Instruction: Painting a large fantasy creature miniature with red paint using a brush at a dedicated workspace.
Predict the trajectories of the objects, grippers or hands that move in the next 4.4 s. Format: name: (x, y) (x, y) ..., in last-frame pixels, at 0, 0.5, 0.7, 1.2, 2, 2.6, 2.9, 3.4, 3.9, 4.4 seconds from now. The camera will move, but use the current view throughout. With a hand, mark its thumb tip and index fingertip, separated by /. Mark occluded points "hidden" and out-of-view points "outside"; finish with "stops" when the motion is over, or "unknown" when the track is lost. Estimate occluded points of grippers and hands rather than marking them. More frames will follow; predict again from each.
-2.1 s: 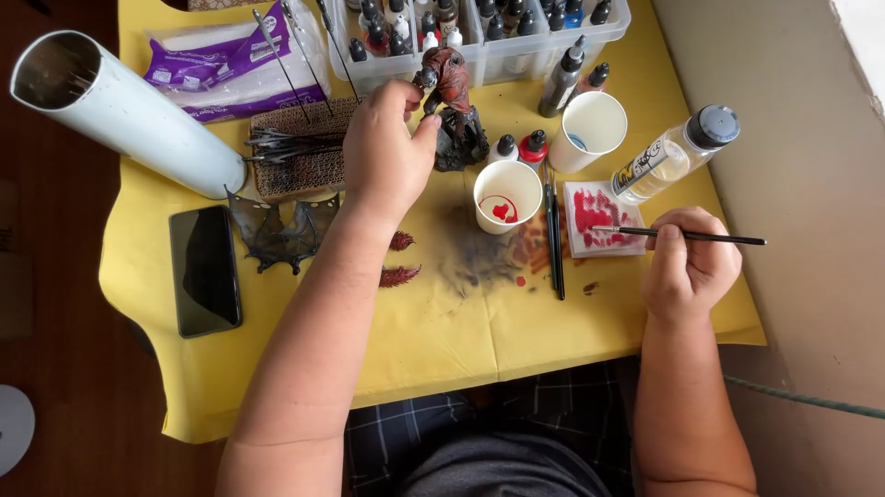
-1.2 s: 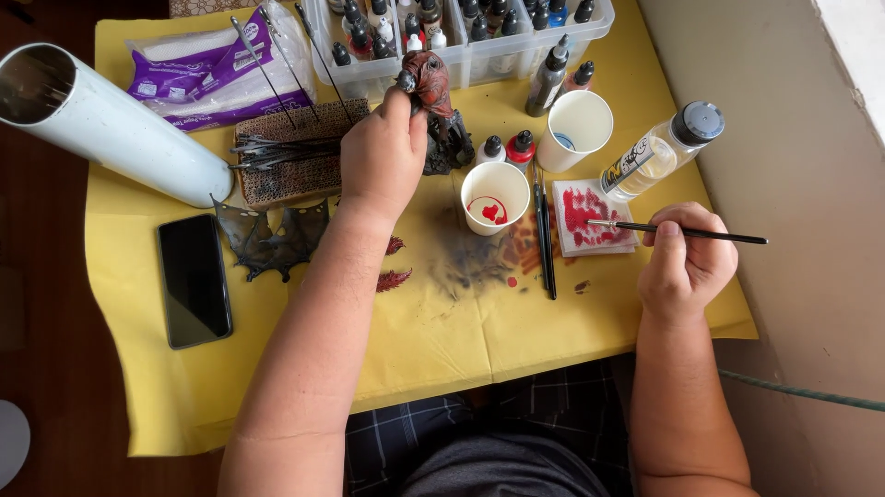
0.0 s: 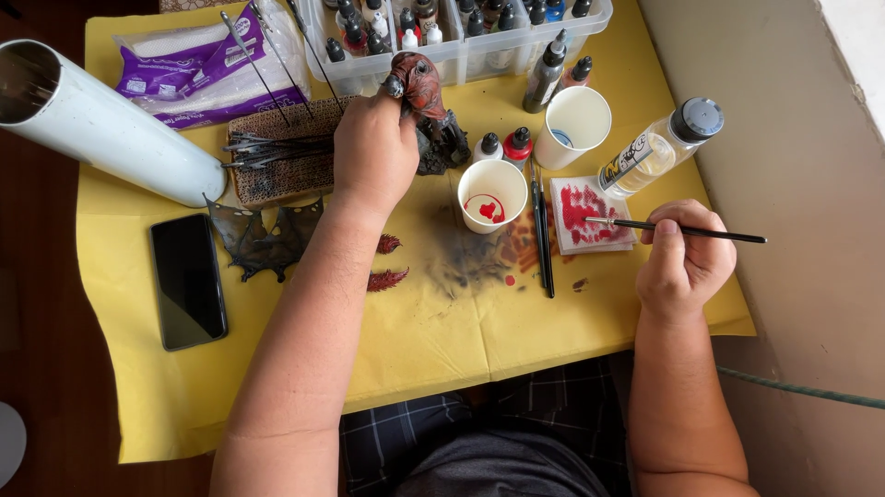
black-handled paintbrush with red-stained tip: (676, 229) (677, 230) (681, 234) (645, 150) (598, 216) (656, 242) (661, 248) (668, 260) (572, 316) (566, 272)
red-cloaked creature miniature torso: (418, 84) (422, 89) (414, 84) (423, 78) (363, 152) (416, 231) (423, 223) (425, 218) (437, 223) (442, 228)
dark gray miniature legs piece: (438, 131) (440, 134) (437, 130) (440, 126) (411, 223) (447, 291) (453, 281) (452, 271) (456, 278) (459, 287)
left hand: (407, 115)/(400, 110) (401, 118)/(402, 106) (402, 114)/(400, 113) (405, 110)/(405, 110) (376, 192)/(380, 166) (414, 263)/(419, 251) (425, 255)/(419, 244) (415, 257)/(412, 241) (420, 257)/(424, 241) (424, 264)/(421, 255)
right hand: (668, 222)/(661, 225) (668, 223)/(660, 226) (675, 226)/(666, 228) (633, 162)/(610, 163) (638, 299)/(591, 226) (638, 231)/(639, 232) (640, 230)/(635, 242) (668, 264)/(670, 250) (559, 334)/(557, 306) (570, 286)/(558, 263)

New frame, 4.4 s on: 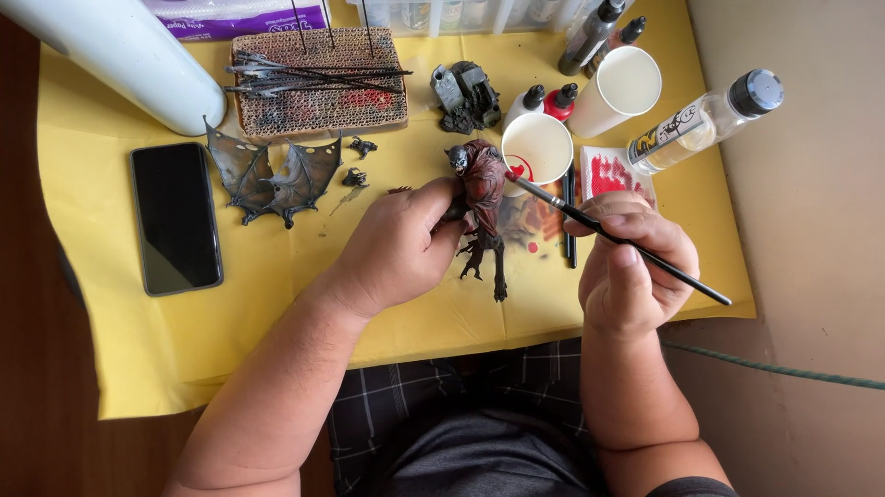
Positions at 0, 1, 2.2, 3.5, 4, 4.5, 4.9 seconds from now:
black-handled paintbrush with red-stained tip: (617, 237) (615, 222) (642, 251) (609, 246) (606, 254) (645, 233) (622, 243)
left hand: (456, 221)/(455, 211) (456, 220)/(462, 202) (432, 220)/(457, 191) (443, 215)/(454, 189) stops
right hand: (623, 251)/(607, 228) (620, 231)/(604, 214) (644, 249)/(631, 238) (599, 249)/(586, 234) (584, 253)/(573, 240) (638, 243)/(623, 223) (618, 246)/(604, 229)

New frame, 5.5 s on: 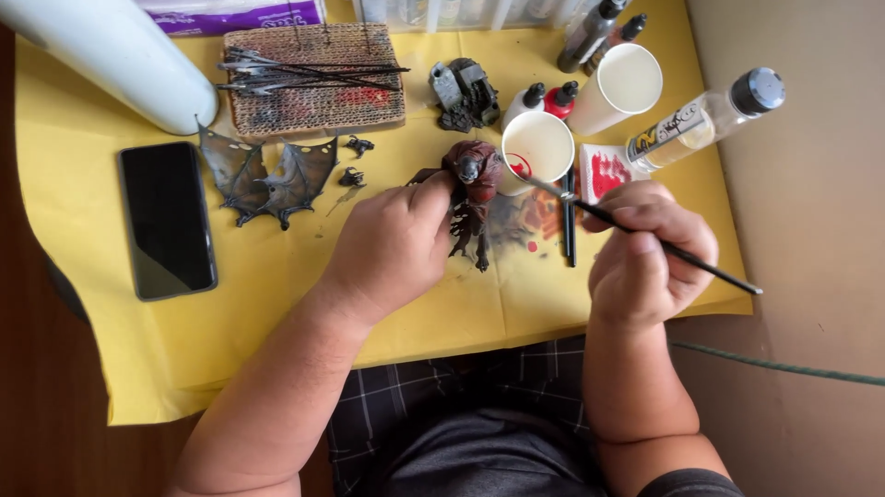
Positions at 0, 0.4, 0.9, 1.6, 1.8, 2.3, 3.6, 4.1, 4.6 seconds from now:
black-handled paintbrush with red-stained tip: (639, 232) (631, 241) (632, 214) (626, 230) (630, 232) (647, 220) (610, 239) (599, 234) (607, 238)
red-cloaked creature miniature torso: (473, 179) (475, 182) (476, 184) (478, 182) (476, 182) (476, 179) (471, 165) (464, 159) (463, 156)
left hand: (435, 213)/(451, 187) (439, 212)/(454, 186) (438, 214)/(454, 185) (435, 213)/(453, 183) (436, 213)/(454, 183) (439, 210)/(450, 190) (439, 209)/(448, 182) (439, 206)/(444, 171) (435, 206)/(442, 167)
right hand: (639, 240)/(620, 223) (629, 248)/(608, 228) (631, 226)/(614, 204) (627, 228)/(608, 214) (612, 232)/(595, 219) (649, 225)/(629, 209) (598, 245)/(588, 224) stops

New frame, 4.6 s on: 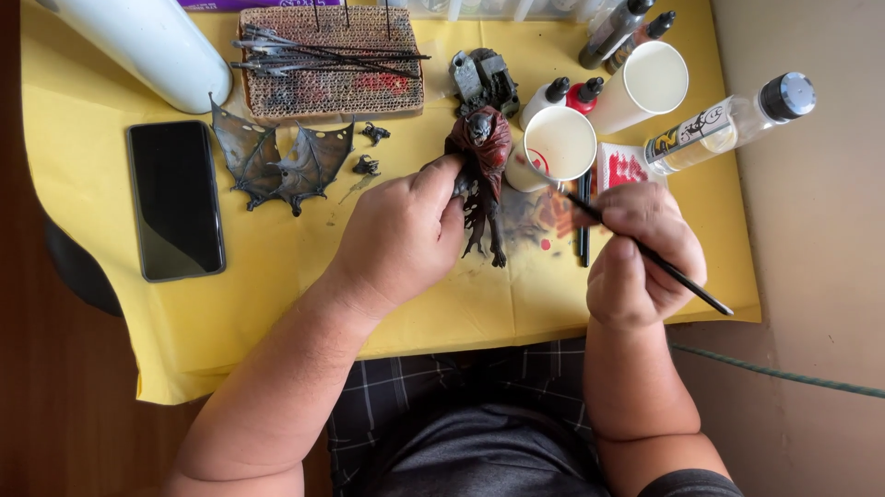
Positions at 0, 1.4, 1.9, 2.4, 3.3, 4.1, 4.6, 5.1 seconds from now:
black-handled paintbrush with red-stained tip: (629, 239) (599, 272) (632, 269) (614, 256) (629, 254) (623, 250) (651, 258) (678, 249)
left hand: (451, 199)/(461, 159) (445, 192)/(456, 158) (442, 193)/(459, 155) (449, 195)/(464, 159) (446, 195)/(462, 157) (455, 199)/(469, 169) (456, 197)/(473, 181) (457, 194)/(478, 173)
right hand: (619, 245)/(608, 223) (573, 244)/(556, 235) (617, 258)/(593, 249) (596, 244)/(579, 229) (611, 248)/(593, 232) (609, 250)/(590, 235) (631, 246)/(601, 244) (679, 249)/(658, 239)

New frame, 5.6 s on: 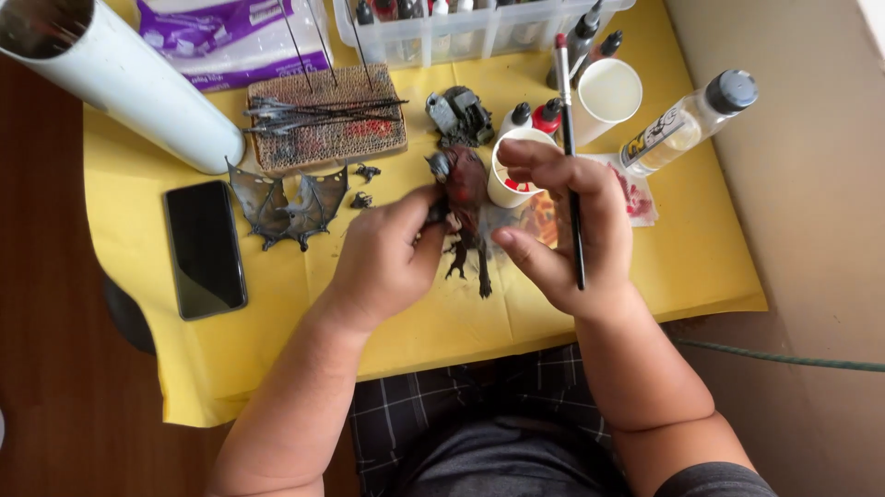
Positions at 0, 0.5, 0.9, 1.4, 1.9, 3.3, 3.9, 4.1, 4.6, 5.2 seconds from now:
black-handled paintbrush with red-stained tip: (571, 162) (562, 181) (572, 179) (632, 137) (607, 96) (629, 189) (570, 241) (566, 238) (564, 245) (554, 255)
red-cloaked creature miniature torso: (463, 186) (504, 238) (514, 243) (565, 193) (570, 152) (419, 160) (428, 171) stops
dark gray miniature legs piece: (474, 246) (495, 303) (492, 306) (366, 272) (295, 253) (287, 248) stops
left hand: (441, 220)/(447, 196) (472, 260)/(487, 241) (469, 261)/(486, 244) (344, 279)/(353, 256) (268, 273)/(252, 243) (418, 177)/(417, 182) stops
right hand: (495, 236)/(540, 184) (513, 265)/(547, 192) (520, 269)/(559, 186) (588, 227)/(627, 149) (598, 172)/(604, 96) (619, 188)/(619, 170) (573, 247)/(566, 234) (567, 246)/(562, 232) (551, 257)/(545, 236) (544, 267)/(536, 249)

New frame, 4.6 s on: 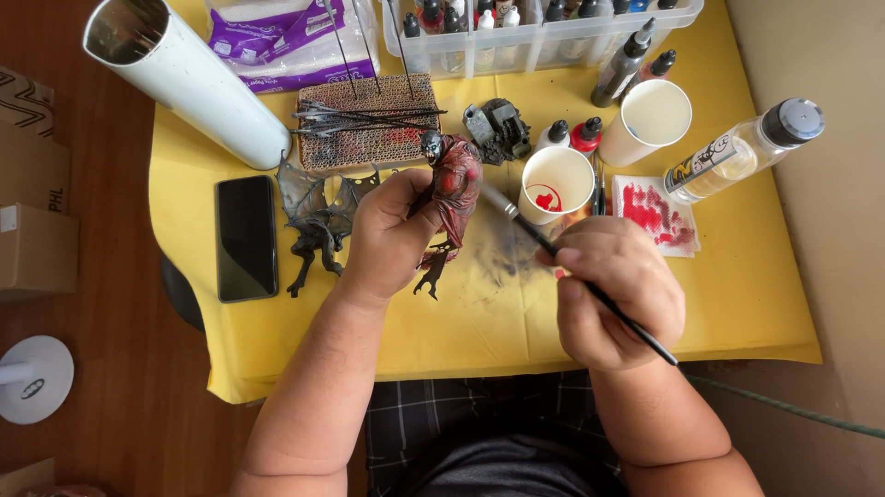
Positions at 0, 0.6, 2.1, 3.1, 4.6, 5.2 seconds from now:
black-handled paintbrush with red-stained tip: (578, 273) (566, 283) (592, 279) (600, 277) (595, 268) (586, 287)
left hand: (447, 193)/(448, 197) (448, 194)/(447, 198) (443, 214)/(445, 224) (454, 215)/(448, 215) stops
right hand: (563, 285)/(560, 262) (555, 295)/(549, 275) (583, 281)/(573, 271) (594, 289)/(586, 273) (592, 285)/(586, 263) (572, 298)/(567, 278)

